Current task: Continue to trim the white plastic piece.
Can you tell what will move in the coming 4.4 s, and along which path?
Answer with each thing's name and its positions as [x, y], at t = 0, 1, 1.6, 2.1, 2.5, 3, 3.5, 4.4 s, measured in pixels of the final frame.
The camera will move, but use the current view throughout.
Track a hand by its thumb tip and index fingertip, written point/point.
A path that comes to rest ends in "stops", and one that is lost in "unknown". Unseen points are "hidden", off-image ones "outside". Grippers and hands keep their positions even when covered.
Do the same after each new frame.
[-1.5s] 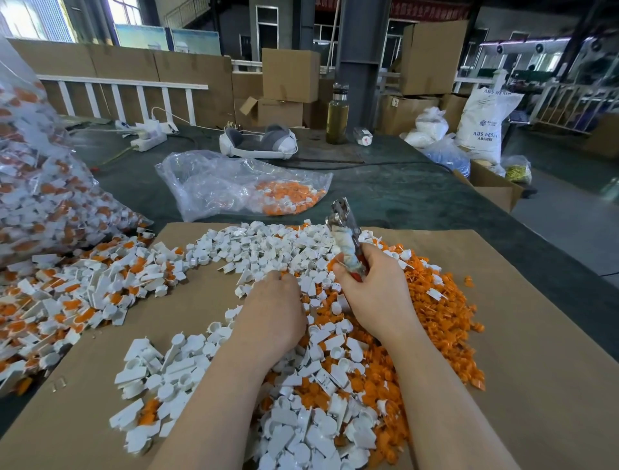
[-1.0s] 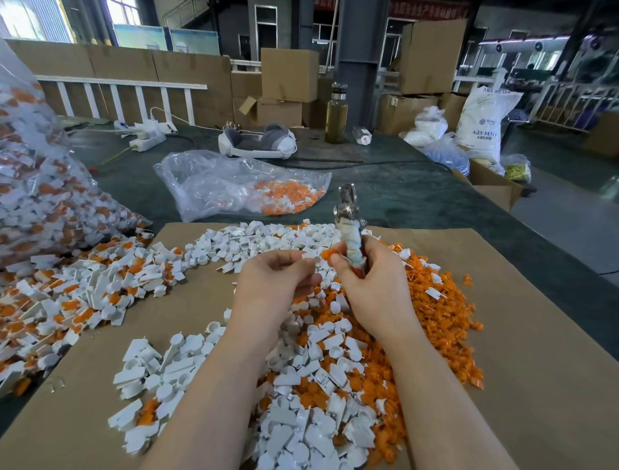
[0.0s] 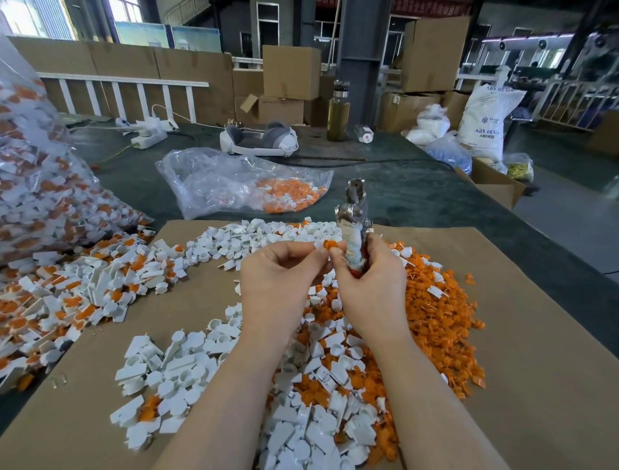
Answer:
red-handled pliers wrapped in tape: [352, 231] [337, 232] [330, 259] [327, 262] [326, 258] [328, 256] [316, 252] [349, 241]
white plastic piece: [318, 246] [307, 244] [292, 236] [289, 235] [236, 237] [159, 243] hidden hidden
small orange plastic insert: [330, 244] [316, 245] [302, 235] [300, 235] [229, 232] hidden hidden hidden
left hand: [325, 250]/[326, 250] [313, 244]/[308, 247] [298, 236]/[296, 238] [295, 238]/[295, 239] [234, 239]/[237, 238] [156, 257]/[158, 247] [332, 271]/[332, 255] [263, 269]/[257, 263]
right hand: [329, 248]/[339, 246] [326, 263]/[326, 252] [322, 294]/[321, 285] [328, 292]/[319, 285] [327, 284]/[325, 282] [331, 283]/[332, 282] [321, 291]/[325, 270] [356, 275]/[358, 282]

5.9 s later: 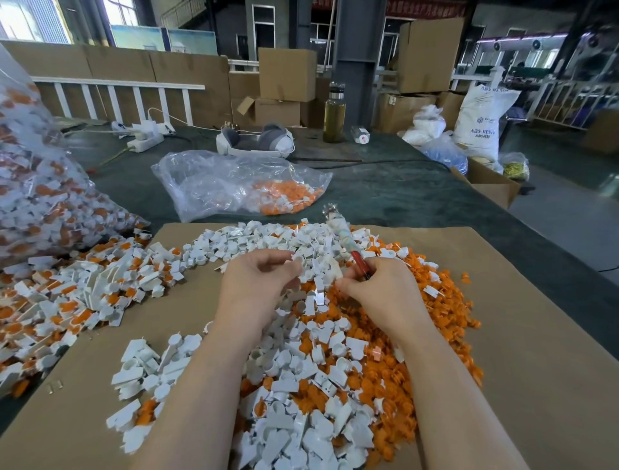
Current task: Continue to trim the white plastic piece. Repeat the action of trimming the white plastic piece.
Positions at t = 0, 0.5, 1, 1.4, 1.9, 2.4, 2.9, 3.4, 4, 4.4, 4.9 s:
red-handled pliers wrapped in tape: [340, 229] [346, 219] [332, 220] [325, 227] [326, 226] [334, 201] [339, 200] [326, 202] [317, 245] [311, 255] [302, 257]
white plastic piece: [294, 259] [299, 260] [303, 255] [302, 252] [298, 252] [309, 254] [313, 250] [309, 250] [265, 232] [266, 232] [259, 234]
small orange plastic insert: hidden hidden hidden hidden hidden [321, 252] [324, 249] [318, 248] [276, 230] [278, 231] [271, 232]
left hand: [302, 260]/[296, 253] [310, 260]/[305, 257] [308, 256]/[312, 249] [308, 251]/[317, 250] [304, 251]/[304, 249] [317, 260]/[314, 257] [319, 253]/[315, 251] [319, 249]/[312, 251] [272, 234]/[270, 234] [273, 235]/[273, 235] [268, 238]/[266, 236]
right hand: [338, 275]/[346, 281] [337, 267]/[344, 275] [323, 271]/[335, 282] [322, 278]/[337, 290] [329, 270]/[328, 275] [324, 250]/[329, 251] [323, 246]/[330, 255] [326, 251]/[323, 253] [324, 300]/[321, 286] [325, 305]/[321, 291] [327, 302]/[317, 302]

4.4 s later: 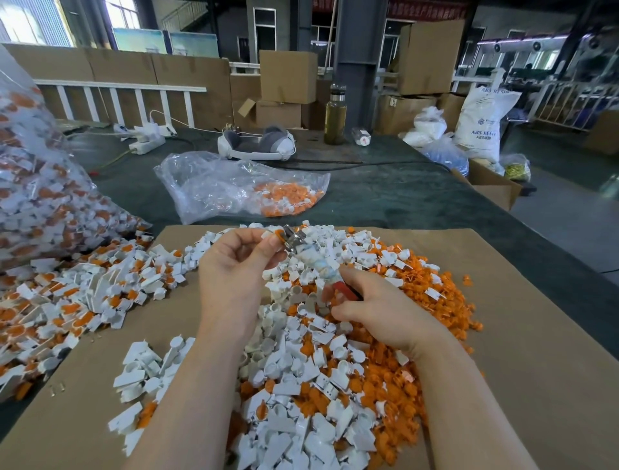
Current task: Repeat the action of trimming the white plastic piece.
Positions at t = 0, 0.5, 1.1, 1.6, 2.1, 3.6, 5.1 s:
red-handled pliers wrapped in tape: [312, 258] [304, 260] [347, 227] [321, 261] [316, 262] [325, 218] [336, 214]
white plastic piece: [268, 235] [261, 237] [156, 253] hidden hidden hidden hidden
white plastic piece: hidden hidden hidden hidden hidden [300, 258] [313, 252]
small orange plastic insert: hidden hidden hidden hidden hidden [318, 268] [325, 251]
left hand: [275, 238]/[274, 238] [270, 241]/[268, 239] [153, 271]/[156, 261] [271, 259]/[263, 258] [303, 291]/[298, 287] [308, 261]/[304, 258] [320, 262]/[316, 261]
right hand: [327, 308]/[322, 294] [328, 304]/[318, 305] [351, 271]/[350, 278] [335, 294]/[349, 303] [331, 291]/[341, 295] [319, 267]/[323, 264] [323, 249]/[332, 252]

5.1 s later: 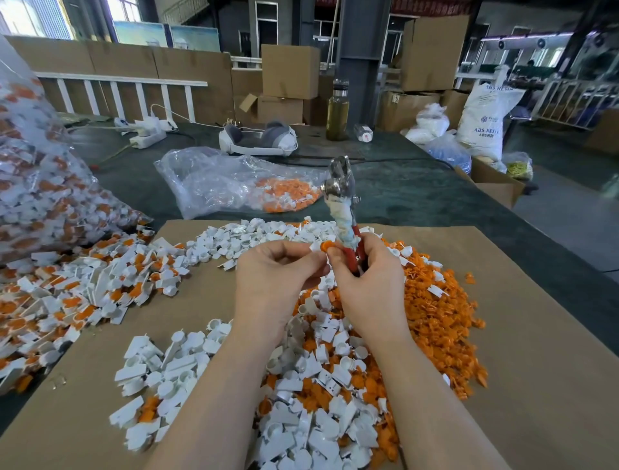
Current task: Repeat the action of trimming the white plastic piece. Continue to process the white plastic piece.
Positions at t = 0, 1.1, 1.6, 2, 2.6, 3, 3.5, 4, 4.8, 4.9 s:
red-handled pliers wrapped in tape: [339, 208] [329, 210] [327, 238] [320, 251] [313, 253] [326, 234] [337, 239] [314, 259] stops
white plastic piece: [316, 247] [305, 246] [280, 233] [278, 231] [273, 233] [188, 243] hidden hidden hidden hidden
small orange plastic insert: [328, 246] [316, 246] [291, 230] [289, 230] [284, 231] [180, 239] hidden hidden hidden hidden
left hand: [323, 257]/[318, 255] [312, 249]/[307, 251] [287, 236]/[285, 236] [283, 234]/[283, 235] [280, 235]/[280, 235] [187, 241]/[193, 239] [163, 242]/[167, 238] [303, 277]/[300, 276] [314, 284]/[307, 279] [311, 276]/[312, 271]
right hand: [326, 244]/[335, 247] [324, 258]/[322, 253] [330, 294]/[325, 283] [328, 306]/[322, 288] [336, 298]/[329, 300] [335, 281]/[339, 284] [347, 273]/[354, 287] [327, 283]/[341, 281] [336, 288]/[343, 287] [335, 286]/[343, 286]

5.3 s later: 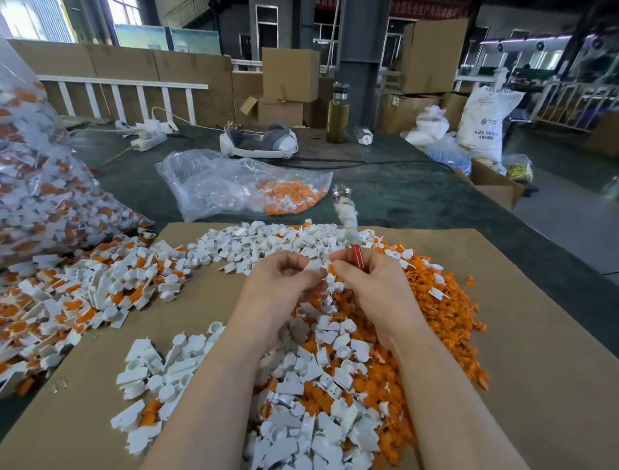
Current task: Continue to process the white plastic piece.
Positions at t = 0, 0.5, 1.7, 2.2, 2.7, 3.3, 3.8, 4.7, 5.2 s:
red-handled pliers wrapped in tape: [346, 213] [340, 210] [339, 214] [340, 214] [322, 220] [328, 249] [323, 261] [340, 234] [353, 246]
white plastic piece: [313, 266] [308, 260] [315, 251] [320, 252] [311, 253] [284, 239] [280, 239] hidden hidden
small orange plastic insert: [331, 267] [322, 260] [327, 251] [331, 250] [322, 254] [294, 237] [291, 237] hidden hidden
left hand: [322, 272]/[315, 271] [324, 267]/[316, 259] [320, 260]/[317, 259] [327, 259]/[323, 257] [319, 249]/[312, 258] [291, 241]/[289, 244] [287, 241]/[287, 243] unknown
right hand: [332, 259]/[330, 258] [324, 257]/[323, 256] [326, 248]/[343, 261] [326, 249]/[344, 260] [324, 263]/[325, 258] [337, 306]/[331, 290] [335, 317]/[324, 290] [346, 280]/[349, 281] [358, 277]/[372, 291]

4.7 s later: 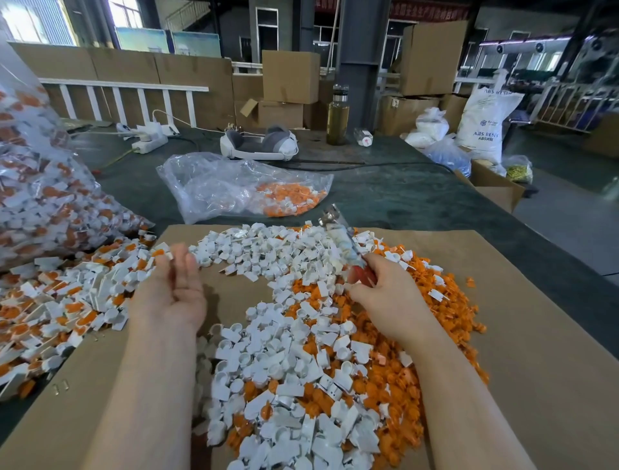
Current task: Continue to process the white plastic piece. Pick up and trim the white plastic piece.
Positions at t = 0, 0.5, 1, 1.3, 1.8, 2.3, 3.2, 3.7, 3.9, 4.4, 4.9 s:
red-handled pliers wrapped in tape: [340, 235] [353, 247] [324, 275] [325, 276] [342, 229] [333, 217] [341, 211] [331, 216] [331, 215] [332, 213] [328, 241]
white plastic piece: hidden hidden hidden hidden [293, 260] [297, 256] [321, 257] [323, 261] [318, 258] [311, 255] [285, 242]
small orange plastic insert: hidden hidden hidden hidden hidden [324, 260] [329, 257] [328, 261] [327, 259] [321, 258] [296, 241]
right hand: [347, 281]/[349, 282] [359, 278]/[372, 292] [342, 296]/[357, 298] [340, 297]/[358, 299] [338, 267]/[343, 273] [323, 258]/[329, 253] [328, 254]/[345, 241] [329, 257]/[338, 245] [334, 256]/[337, 243] [327, 259]/[332, 249] [328, 294]/[327, 286]

